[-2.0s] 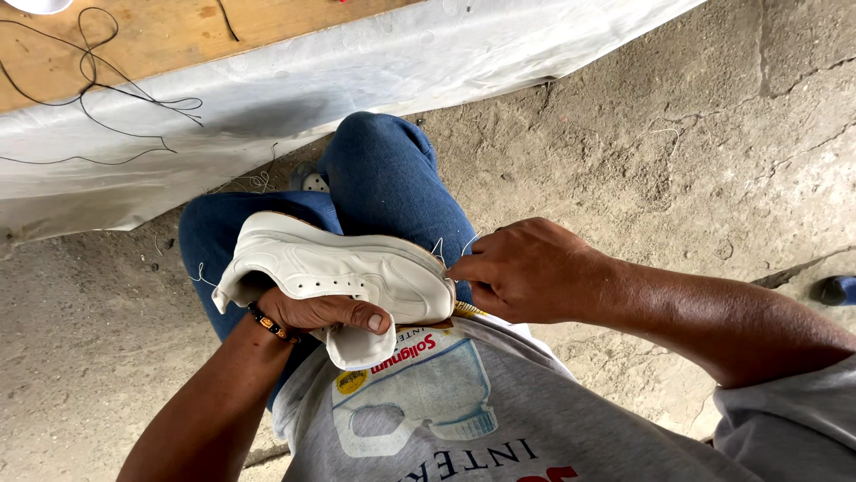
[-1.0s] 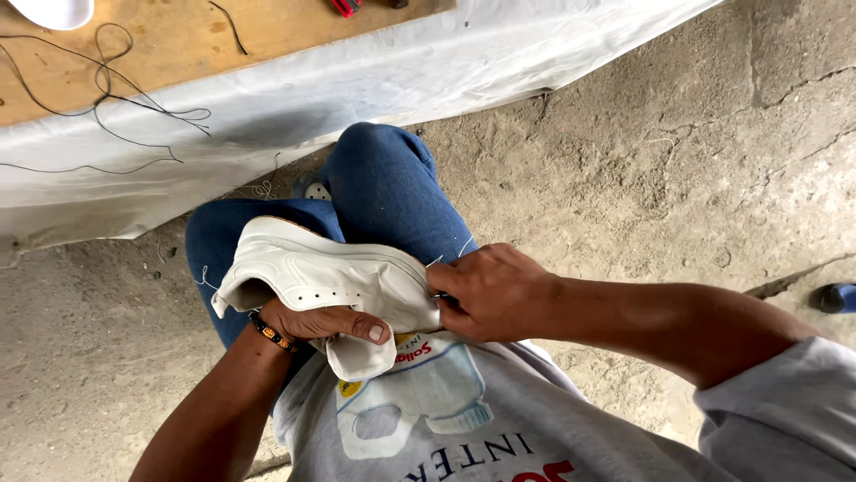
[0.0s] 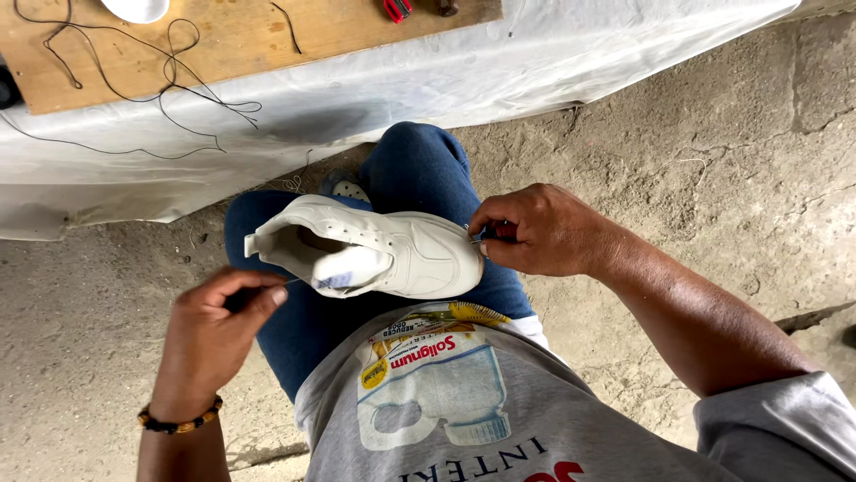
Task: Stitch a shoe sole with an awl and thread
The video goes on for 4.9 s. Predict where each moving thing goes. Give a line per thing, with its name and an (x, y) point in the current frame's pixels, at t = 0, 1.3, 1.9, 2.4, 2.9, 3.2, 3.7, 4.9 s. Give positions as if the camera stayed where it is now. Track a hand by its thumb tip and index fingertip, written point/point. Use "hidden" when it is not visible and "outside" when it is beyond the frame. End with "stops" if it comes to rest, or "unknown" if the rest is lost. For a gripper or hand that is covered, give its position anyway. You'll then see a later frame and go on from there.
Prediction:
black-handled awl: (492, 233) (486, 246) (486, 250) (485, 251) (487, 248) (512, 238) (523, 216) (493, 233)
white thread: (286, 283) (467, 232) (466, 232) (464, 233) (467, 232) (467, 232) (488, 237) (479, 220)
left hand: (285, 304)/(286, 291) (362, 252)/(376, 251) (338, 253)/(349, 253) (344, 252)/(351, 253) (341, 245)/(345, 248) (346, 242)/(349, 246) (339, 236)/(340, 242) (234, 239)/(223, 275)
right hand: (493, 244)/(472, 236) (479, 249)/(489, 246) (482, 252)/(493, 254) (479, 252)/(489, 254) (478, 258)/(491, 257) (477, 257)/(518, 245) (519, 228)/(512, 240) (464, 259)/(484, 238)

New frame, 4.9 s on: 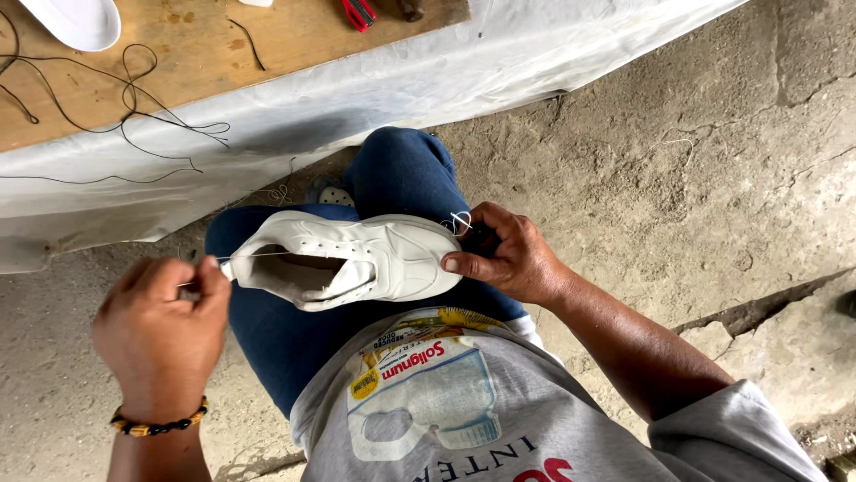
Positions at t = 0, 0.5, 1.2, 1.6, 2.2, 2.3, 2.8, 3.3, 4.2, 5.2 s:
black-handled awl: (475, 236) (483, 237) (486, 226) (484, 227) (492, 235) (491, 235) (508, 228) (494, 233) (478, 239) (535, 207)
white thread: (459, 224) (452, 231) (458, 233) (457, 233) (468, 233) (468, 233) (476, 229) (459, 229) (299, 273) (477, 260)
left hand: (211, 260)/(202, 298) (166, 271)/(166, 303) (204, 287)/(203, 295) (217, 299)/(225, 304) (285, 286)/(282, 265) (286, 287)/(284, 265) (290, 288)/(286, 266) (292, 292)/(287, 269) (289, 290)/(258, 279) (360, 259)/(315, 225)
right hand: (448, 264)/(466, 241) (462, 258)/(467, 234) (476, 236)/(462, 217) (476, 231)/(461, 220) (489, 240)/(475, 229) (490, 241)/(475, 229) (508, 239)/(496, 247) (481, 233)/(452, 212) (443, 268)/(471, 243) (520, 213)/(513, 193)

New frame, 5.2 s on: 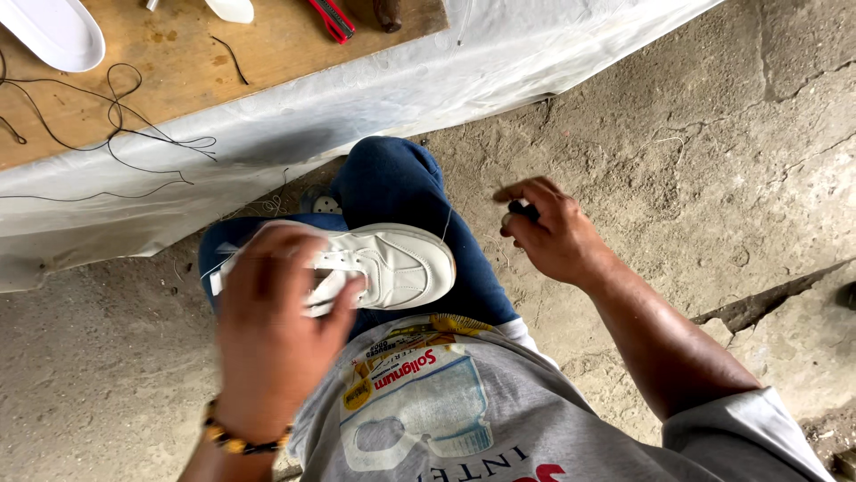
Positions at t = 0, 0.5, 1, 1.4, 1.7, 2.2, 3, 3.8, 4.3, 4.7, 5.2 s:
white sneaker: (348, 265) (339, 267) (338, 267) (338, 267) (334, 267) (325, 267) (330, 264) (330, 259) (342, 259) stops
black-handled awl: (522, 210) (495, 265) (500, 262) (501, 258) (482, 253) (461, 261) (459, 247) (462, 221) (470, 215) (469, 218) (462, 232)
white thread: (447, 225) (447, 225) (447, 225) (447, 225) (447, 225) (447, 225) (447, 225) (447, 225) (447, 225) (463, 264) (474, 269)
left hand: (345, 266)/(298, 234) (450, 298)/(425, 251) unknown
right hand: (506, 216)/(500, 197) (483, 278)/(465, 256) (485, 270)/(484, 261) (484, 265)/(484, 259) (480, 257)/(476, 255) (456, 267)/(455, 265) (453, 258)/(451, 254) (456, 235)/(454, 229) (456, 229)/(454, 218) (455, 235)/(454, 223) (450, 239)/(449, 235)

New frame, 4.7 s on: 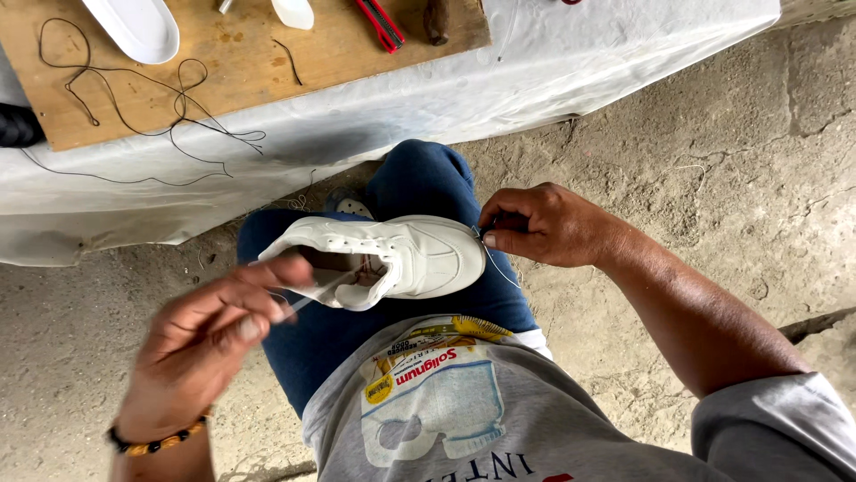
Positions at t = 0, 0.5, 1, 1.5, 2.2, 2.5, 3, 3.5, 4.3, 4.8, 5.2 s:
black-handled awl: (500, 224) (492, 237) (490, 246) (487, 243) (503, 245) (547, 220) (489, 241) (507, 234) (512, 240) (553, 233) (547, 238)
white thread: (495, 265) (500, 273) hidden hidden (476, 238) (488, 244) (478, 239) (494, 251) (495, 246) (507, 235) (498, 221)
left hand: (278, 313)/(297, 305) (369, 271)/(381, 279) (401, 275)/(410, 262) (370, 279)/(378, 271) (363, 262)/(377, 259) (348, 270)/(367, 268) (201, 269)/(225, 270) (221, 286)/(219, 295) (231, 279)/(236, 288) (224, 283)/(234, 284) (203, 308)/(223, 320)
right hand: (486, 239)/(485, 227) (480, 242)/(478, 239) (478, 250)/(490, 244) (480, 253)/(492, 252) (481, 267)/(489, 249) (541, 225)/(532, 231) (467, 270)/(484, 242) (502, 240)/(490, 231) (509, 245)/(495, 233) (546, 250)/(530, 250) (549, 221)/(522, 189)

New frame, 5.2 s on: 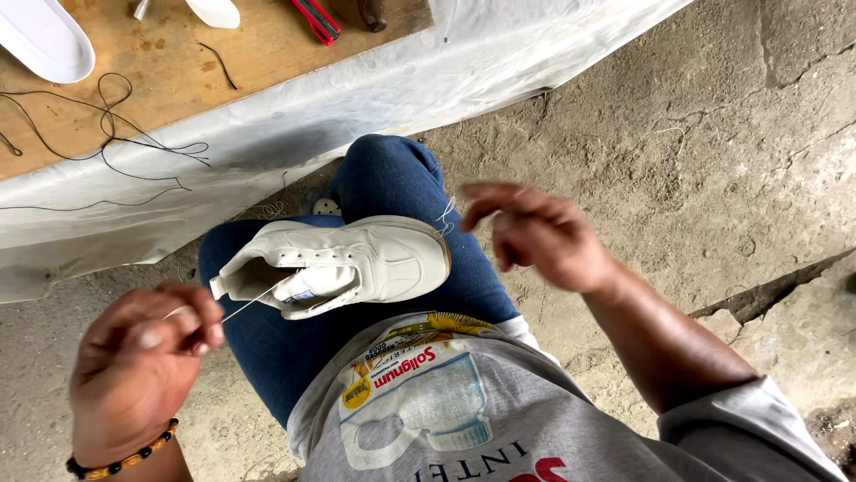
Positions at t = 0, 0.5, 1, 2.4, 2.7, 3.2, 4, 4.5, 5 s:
black-handled awl: (508, 228) (545, 235) (458, 246) (499, 254) (499, 253) (479, 251) (453, 256) (463, 233) (473, 212)
white thread: (447, 218) (463, 243) (272, 276) (460, 227) stops
left hand: (153, 340)/(176, 350) (266, 300)/(271, 278) (254, 296)/(216, 317) (444, 278)/(422, 233) (445, 279)/(421, 233) (445, 281)/(421, 245) (439, 280)/(419, 245) (414, 295)/(376, 237) (321, 283)/(275, 231)
right hand: (510, 209)/(478, 179) (531, 228)/(539, 257) (424, 269)/(458, 246) (487, 262)/(488, 251) (485, 261)/(486, 252) (483, 251)/(483, 248) (451, 259)/(455, 256) (456, 251)/(453, 237) (463, 233)/(462, 214)

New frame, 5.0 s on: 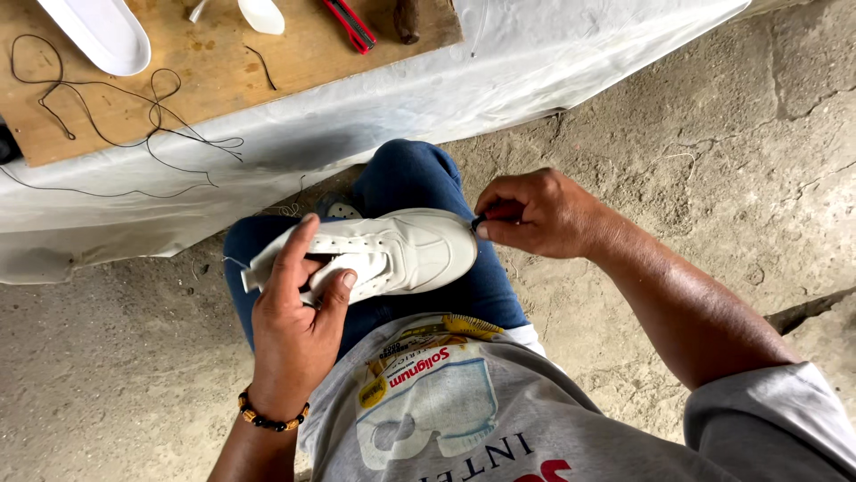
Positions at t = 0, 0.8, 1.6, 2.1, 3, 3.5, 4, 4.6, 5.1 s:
black-handled awl: (491, 217) (484, 210) (482, 212) (480, 214) (471, 231) (472, 229) (507, 211) (483, 235) (488, 235)
white thread: (235, 261) (252, 284) (277, 313) (295, 335) (235, 279) (233, 287) (467, 221) (464, 224) (460, 233)
left hand: (344, 274)/(305, 221) (320, 293)/(351, 282) (299, 287)/(295, 273) (266, 373)/(275, 350) (371, 288)/(373, 265) (349, 293)/(354, 279) (361, 271)/(369, 264) (348, 266)/(365, 267) (200, 291)/(221, 281)
right hand: (480, 236)/(480, 218) (473, 222)/(468, 211) (471, 226)/(467, 213) (470, 230)/(467, 219) (463, 238)/(473, 231) (462, 243)/(480, 238) (460, 254)/(515, 222) (458, 268)/(477, 236) (467, 254)/(468, 231)

